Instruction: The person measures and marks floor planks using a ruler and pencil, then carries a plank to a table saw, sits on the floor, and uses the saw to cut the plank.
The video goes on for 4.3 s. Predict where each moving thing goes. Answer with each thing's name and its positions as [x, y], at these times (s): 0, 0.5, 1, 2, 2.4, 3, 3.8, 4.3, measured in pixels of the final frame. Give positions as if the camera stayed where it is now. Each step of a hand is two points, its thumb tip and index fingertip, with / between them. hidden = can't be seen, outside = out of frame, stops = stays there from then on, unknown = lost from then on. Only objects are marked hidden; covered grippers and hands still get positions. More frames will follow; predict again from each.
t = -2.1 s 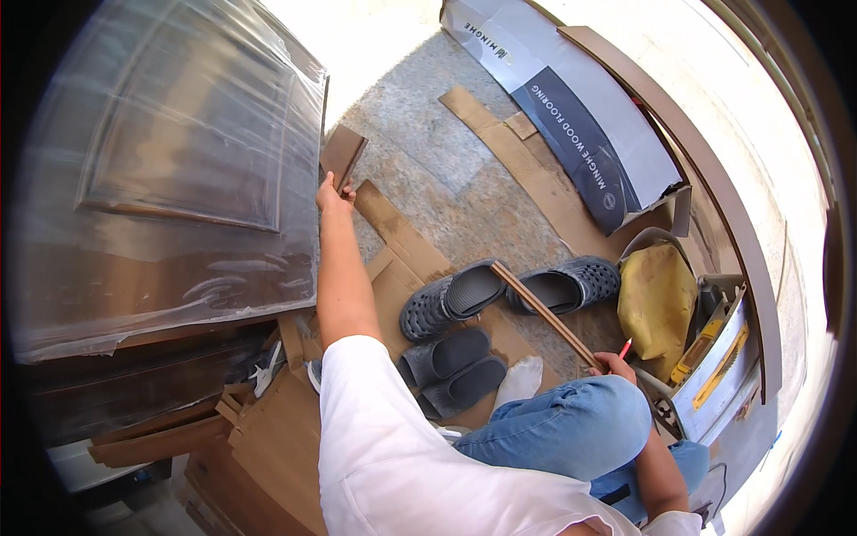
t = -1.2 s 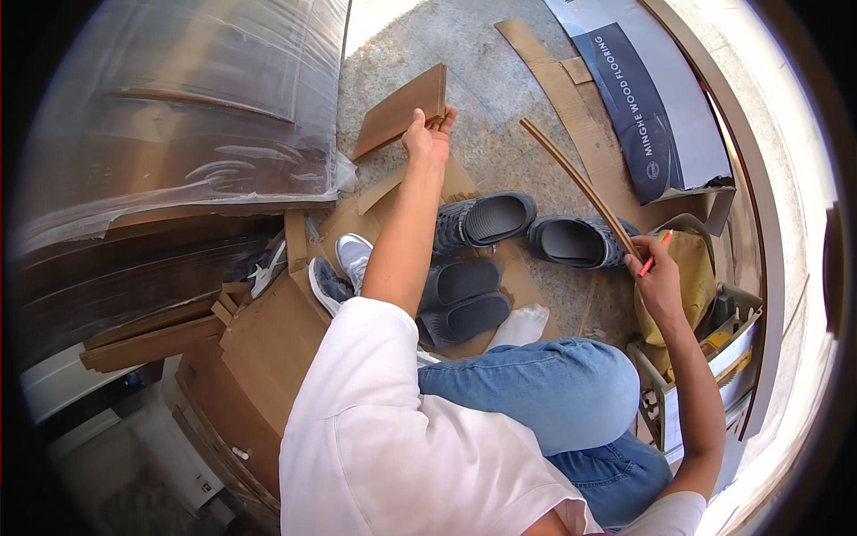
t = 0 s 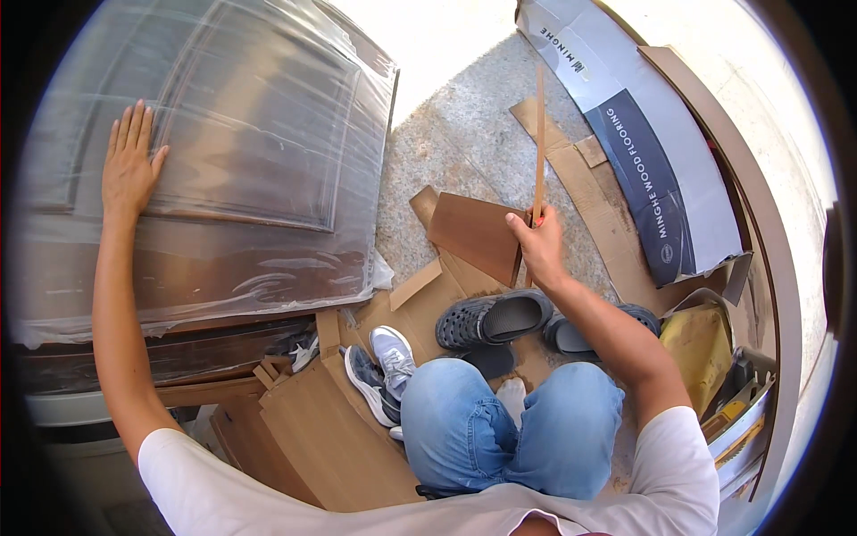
short brown plank offcut: [477, 236] [455, 183] [428, 185] [387, 189] [373, 197] [370, 187] [389, 192] [388, 195]
thin wooden strip: [540, 154] [518, 123] [475, 130] [410, 134] [384, 143] [401, 144] [404, 159] [389, 209]
red pencil: [533, 218] [518, 164] [492, 158] [431, 154] [408, 165] [416, 161] [432, 195] [400, 225]
left hand: [153, 143]/[145, 106] [161, 138]/[158, 101] [159, 140]/[156, 108] [171, 157]/[160, 142] [166, 164]/[154, 157] [389, 169]/[394, 161] [395, 164]/[407, 161] [394, 164]/[406, 161]
right hand: [510, 216]/[529, 215] [496, 163]/[509, 168] [470, 158]/[484, 160] [418, 161]/[426, 154] [393, 172]/[400, 166] [399, 165]/[407, 158] [424, 203]/[427, 185] [400, 231]/[396, 213]

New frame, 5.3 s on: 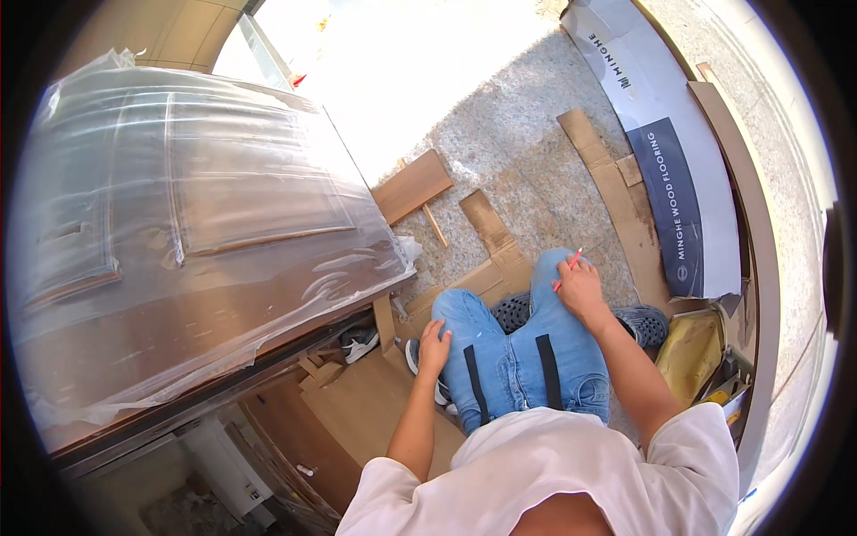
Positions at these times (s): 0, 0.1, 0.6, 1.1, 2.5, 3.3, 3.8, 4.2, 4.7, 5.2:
red pencil: [568, 269] [573, 273] [646, 366] [687, 496] hidden hidden [711, 465] [709, 489] [740, 389] [734, 397]
long brown floor plank: [759, 255] [759, 255] [759, 255] [759, 255] [721, 256] [724, 262] [728, 278] [725, 271] [739, 310] [737, 315]
portable table saw with yellow insert: [730, 401] [730, 401] [730, 401] [730, 401] [693, 395] [703, 408] [695, 428] [704, 468] stops
left hand: [449, 332]/[442, 319] [455, 339]/[444, 326] [564, 217]/[557, 204] [741, 301]/[740, 298] [686, 235]/[688, 219] [687, 245]/[692, 234] [697, 256]/[701, 248] [701, 245]/[704, 234] [708, 246]/[711, 239] [712, 248]/[715, 240]
right hand: [557, 282]/[565, 270] [559, 285]/[569, 273] [627, 375]/[636, 370] [697, 488]/[695, 483] [762, 381]/[763, 377] [744, 428]/[738, 423] [718, 461]/[709, 455] [714, 476]/[718, 475] [731, 386]/[746, 381] [728, 393]/[741, 391]

